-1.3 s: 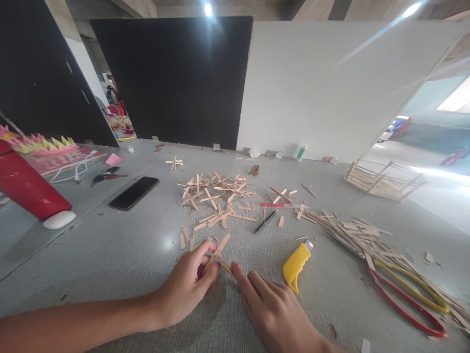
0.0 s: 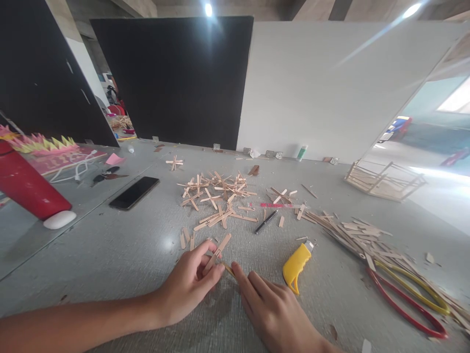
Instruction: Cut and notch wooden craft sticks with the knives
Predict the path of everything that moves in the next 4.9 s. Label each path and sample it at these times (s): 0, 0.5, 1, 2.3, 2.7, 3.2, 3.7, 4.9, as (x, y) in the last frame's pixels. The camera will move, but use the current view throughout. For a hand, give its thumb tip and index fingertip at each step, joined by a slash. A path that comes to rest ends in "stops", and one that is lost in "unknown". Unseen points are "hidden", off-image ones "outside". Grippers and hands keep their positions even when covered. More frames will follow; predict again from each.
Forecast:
slim craft knife: (234, 274) (234, 275) (234, 274) (234, 273) (234, 273) (234, 274) (234, 274) (262, 256)
left hand: (226, 261)/(218, 266) (225, 262)/(218, 266) (227, 260)/(219, 265) (221, 259)/(220, 265) (222, 258)/(220, 266) (218, 252)/(218, 269) stops
right hand: (252, 292)/(234, 266) (251, 293)/(233, 266) (251, 291)/(234, 266) (250, 288)/(234, 265) (247, 285)/(234, 264) (246, 286)/(234, 266) (247, 285)/(233, 266) (258, 264)/(247, 244)

